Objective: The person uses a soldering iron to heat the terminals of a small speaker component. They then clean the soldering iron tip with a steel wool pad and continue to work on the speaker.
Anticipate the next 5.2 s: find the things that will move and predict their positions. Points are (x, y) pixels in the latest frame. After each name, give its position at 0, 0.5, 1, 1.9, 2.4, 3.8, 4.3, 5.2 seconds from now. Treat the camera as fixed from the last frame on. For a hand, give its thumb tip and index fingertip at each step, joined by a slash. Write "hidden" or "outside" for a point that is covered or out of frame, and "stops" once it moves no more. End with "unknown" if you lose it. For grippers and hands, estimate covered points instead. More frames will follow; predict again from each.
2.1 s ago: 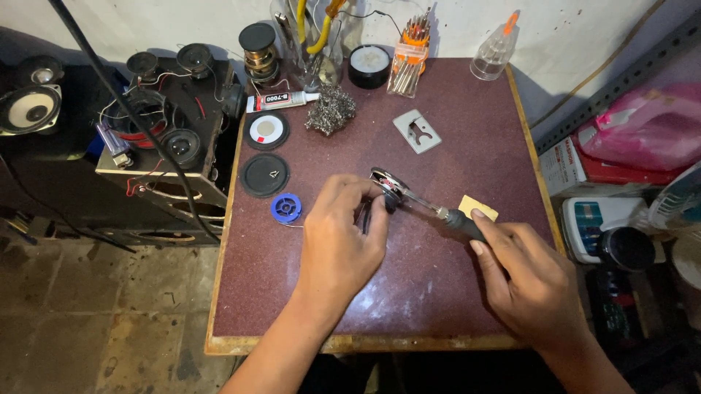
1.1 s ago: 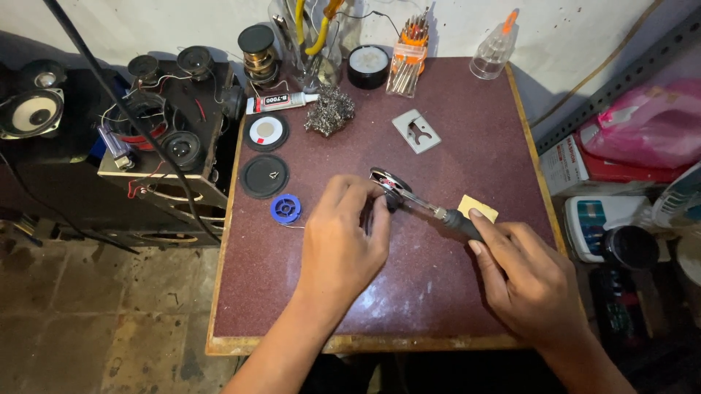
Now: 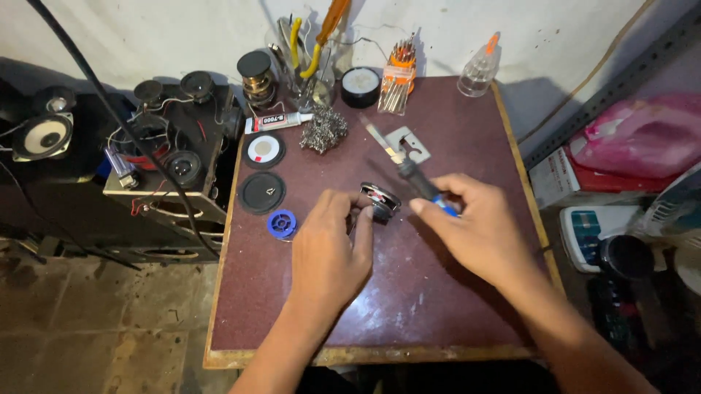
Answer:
soldering iron with blue and black handle: (412, 173) (392, 167) (395, 153) (376, 164) (388, 160) (389, 165) (388, 163) (398, 169)
left hand: (367, 214)/(368, 209) (361, 210)/(362, 204) (363, 210)/(365, 206) (363, 210)/(364, 206) (364, 212)/(363, 210) (362, 203)/(354, 183) stops
right hand: (419, 205)/(420, 191) (395, 195)/(397, 181) (396, 185)/(400, 171) (379, 198)/(372, 178) (392, 192)/(388, 176) (389, 196)/(386, 180) (391, 197)/(388, 181) (407, 191)/(401, 180)

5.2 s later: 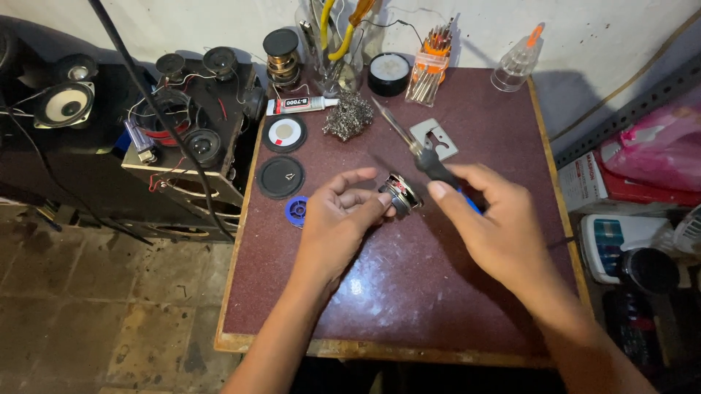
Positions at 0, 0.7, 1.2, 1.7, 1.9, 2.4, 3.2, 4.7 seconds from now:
soldering iron with blue and black handle: (428, 163) (463, 231) stops
right hand: (436, 187)/(430, 174) (474, 252)/(479, 229) stops

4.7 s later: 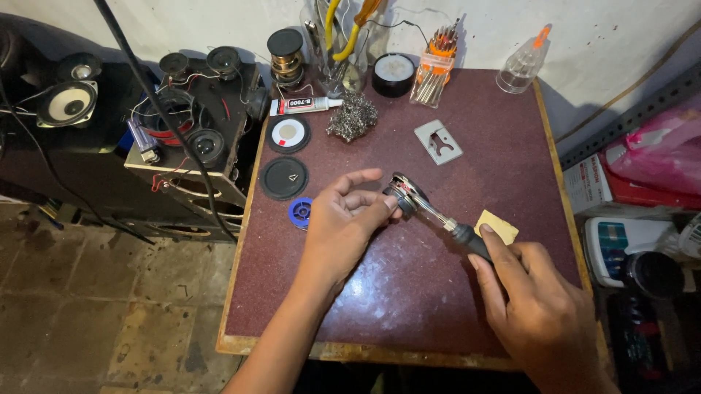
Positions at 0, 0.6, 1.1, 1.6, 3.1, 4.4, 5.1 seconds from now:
soldering iron with blue and black handle: (464, 233) (467, 231) (472, 227) (475, 218) (448, 191) (474, 241) (471, 238)
left hand: (395, 199)/(382, 176) (395, 197)/(382, 176) (394, 197)/(386, 175) (395, 199)/(395, 180) (399, 202)/(398, 184) stops
right hand: (478, 259)/(483, 231) (479, 255)/(486, 227) (484, 252)/(488, 221) (487, 244)/(488, 212) (456, 215)/(439, 206) (487, 262)/(495, 242) (484, 261)/(490, 240)

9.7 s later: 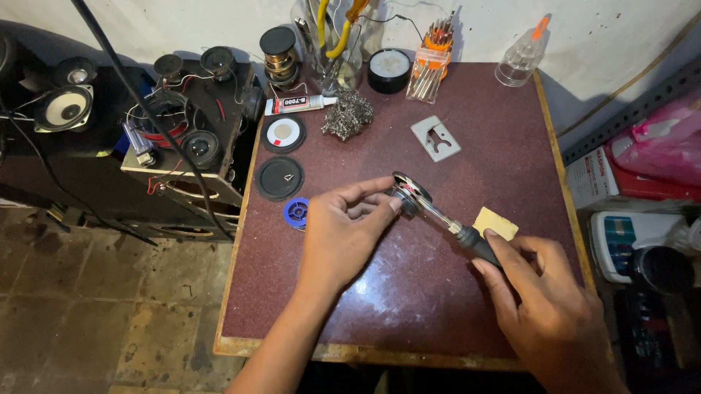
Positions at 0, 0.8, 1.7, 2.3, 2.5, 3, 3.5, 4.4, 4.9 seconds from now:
small round black speaker: (410, 194) (410, 195) (380, 245) stops
soldering iron with blue and black handle: (469, 236) (492, 227) (487, 172) (463, 138) (470, 159) (469, 166) (454, 169) (477, 166) (487, 163)
steel wool pad: (347, 114) (347, 114) (341, 126) (339, 125) (329, 136) (349, 162) (365, 163) (355, 162) (345, 156)
left hand: (398, 202)/(396, 182) (398, 202)/(396, 183) (339, 153)/(345, 96) (341, 148)/(327, 91) (326, 160)/(312, 108) (354, 179)/(340, 141) (369, 183)/(356, 148) (357, 182)/(339, 146) (345, 173)/(326, 139)
right hand: (483, 265)/(488, 236) (507, 252)/(512, 224) (510, 192)/(501, 168) (484, 156)/(476, 129) (499, 170)/(487, 147) (499, 174)/(485, 160) (490, 175)/(471, 158) (516, 172)/(495, 155) (517, 169)/(502, 149)

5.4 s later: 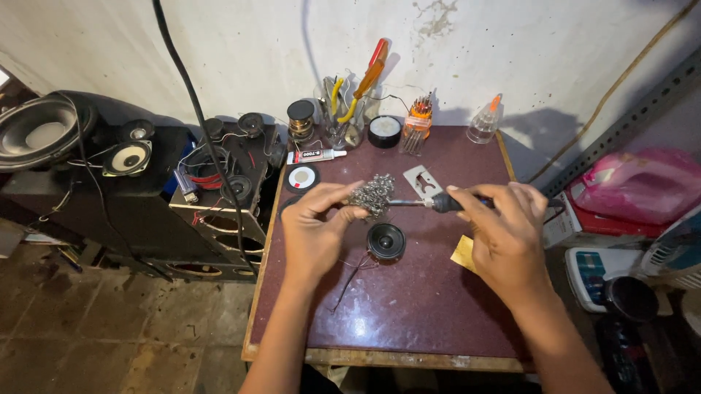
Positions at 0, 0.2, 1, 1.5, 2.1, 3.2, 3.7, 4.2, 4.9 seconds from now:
soldering iron with blue and black handle: (442, 202) (440, 204) (449, 201) (449, 200) (470, 192) (445, 202) (471, 193) (444, 203) (450, 202)
steel wool pad: (372, 196) (374, 197) (367, 194) (367, 194) (347, 183) (376, 196) (352, 183) (374, 193) (375, 192)
left hand: (371, 211)/(362, 185) (376, 212)/(365, 187) (366, 208)/(356, 183) (365, 207)/(356, 183) (345, 196)/(331, 175) (376, 212)/(365, 185) (349, 198)/(336, 171) (376, 210)/(363, 183) (376, 209)/(363, 183)
right hand: (464, 209)/(453, 195) (463, 209)/(449, 196) (473, 208)/(460, 194) (474, 209)/(464, 194) (493, 197)/(479, 180) (467, 208)/(457, 195) (495, 197)/(483, 183) (469, 207)/(454, 194) (476, 204)/(462, 192)

